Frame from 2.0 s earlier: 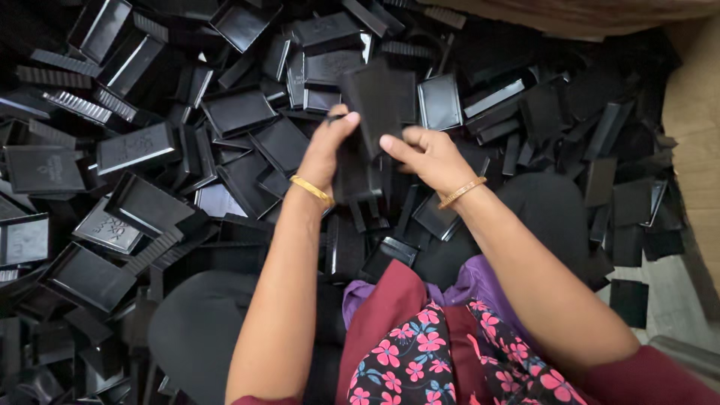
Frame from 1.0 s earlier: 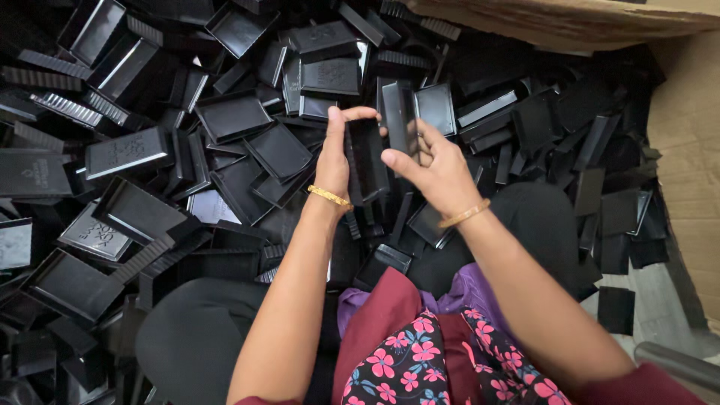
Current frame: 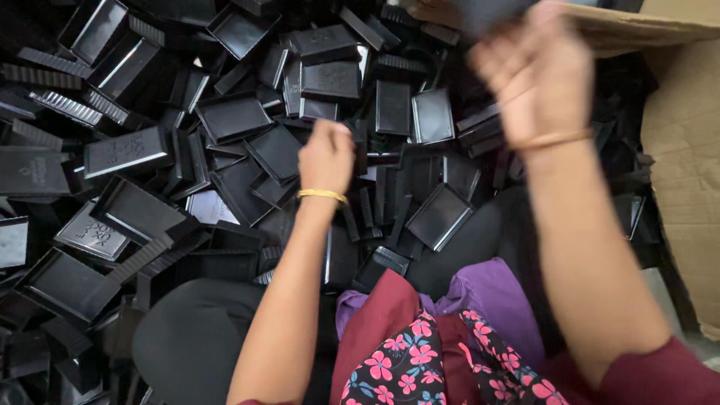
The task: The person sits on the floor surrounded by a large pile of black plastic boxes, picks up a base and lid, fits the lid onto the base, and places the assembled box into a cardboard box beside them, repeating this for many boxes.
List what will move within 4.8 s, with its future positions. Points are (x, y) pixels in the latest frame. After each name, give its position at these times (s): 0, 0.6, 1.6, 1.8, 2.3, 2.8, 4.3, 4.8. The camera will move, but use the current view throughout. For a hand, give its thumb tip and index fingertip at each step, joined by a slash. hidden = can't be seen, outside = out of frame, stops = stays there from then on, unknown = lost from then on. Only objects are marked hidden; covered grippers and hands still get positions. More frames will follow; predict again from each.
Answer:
black plastic box base: (353, 146) (350, 148) (335, 145) (335, 147) (345, 146) (363, 154) (359, 141) (391, 168)
ribbed black plastic box half: hidden hidden (408, 246) (401, 247) (393, 149) (374, 152) hidden hidden
black plastic box lid: hidden hidden hidden hidden hidden hidden (458, 142) (400, 167)
black plastic box base: (439, 217) (439, 217) (449, 261) (464, 271) stops
left hand: (342, 128)/(344, 134) (339, 135)/(330, 108) (288, 102)/(326, 94) (292, 103)/(328, 97) (297, 108)/(332, 97) (336, 113)/(366, 102) (335, 111)/(364, 102) (384, 135)/(406, 116)
right hand: (521, 13)/(499, 23) (400, 183)/(414, 148) (419, 223)/(423, 209) (405, 235)/(426, 213) (396, 181)/(409, 136) (378, 180)/(388, 135) (436, 161)/(453, 113) (398, 154)/(392, 138)

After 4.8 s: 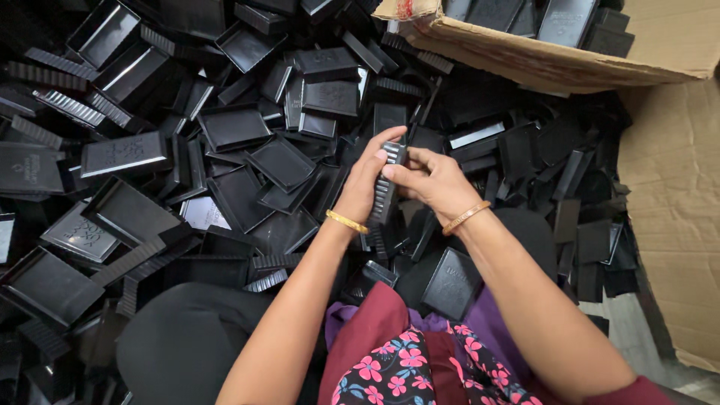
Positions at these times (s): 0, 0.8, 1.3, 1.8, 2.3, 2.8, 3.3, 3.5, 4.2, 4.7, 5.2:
black plastic box base: hidden hidden (364, 179) (375, 175) (381, 180) (379, 176) (534, 5) stops
black plastic box lid: hidden (449, 204) (440, 200) (431, 148) (387, 180) (383, 178) hidden hidden hidden hidden hidden
black plastic box base: (453, 283) (453, 283) (453, 283) (453, 283) (453, 283) (453, 283) (451, 281) (421, 199) (385, 185) (392, 187) (383, 182)
black plastic box lid: hidden hidden hidden hidden hidden hidden (448, 195) (447, 192) (402, 183) (401, 188) (383, 189)
left hand: (380, 151)/(401, 135) (400, 180)/(390, 173) (352, 167)/(342, 148) (344, 131)/(371, 132) (358, 137)/(382, 143) (334, 126)/(344, 137) (451, 266)/(453, 239) (394, 181)/(406, 162) (375, 142)/(399, 142) (379, 148)/(404, 141) (346, 126)/(342, 151)
right hand: (392, 170)/(387, 155) (552, 64)/(508, 60) (442, 230)/(430, 224) (433, 179)/(457, 169) (387, 203)/(390, 178) (398, 185)/(416, 172) (449, 207)/(469, 177) (446, 221)/(453, 170) (395, 200)/(408, 159) (392, 209)/(402, 166) (384, 214)/(388, 195)

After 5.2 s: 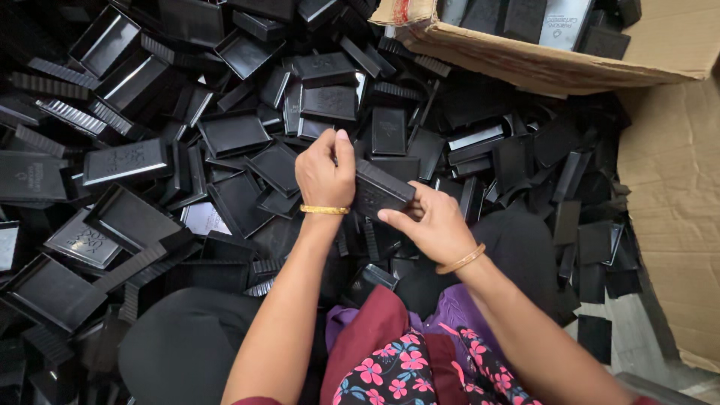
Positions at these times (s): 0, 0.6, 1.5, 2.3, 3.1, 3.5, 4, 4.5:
black plastic box base: hidden hidden hidden hidden (344, 159) (336, 156) (355, 170) (362, 185)
black plastic box lid: hidden hidden hidden hidden (378, 230) (392, 161) (366, 169) (361, 194)
left hand: (344, 130)/(340, 155) (376, 208)/(373, 193) (333, 129)/(358, 110) (319, 128)/(332, 145) (336, 155)/(338, 129) (297, 115)/(330, 107) (335, 131)/(362, 124) (321, 137)/(326, 156)
right hand: (383, 218)/(387, 199) (407, 207)/(428, 187) (369, 192)/(388, 150) (403, 159)/(418, 150) (387, 256)/(375, 211) (384, 185)/(390, 151) (366, 185)/(369, 164) (365, 209)/(374, 193)

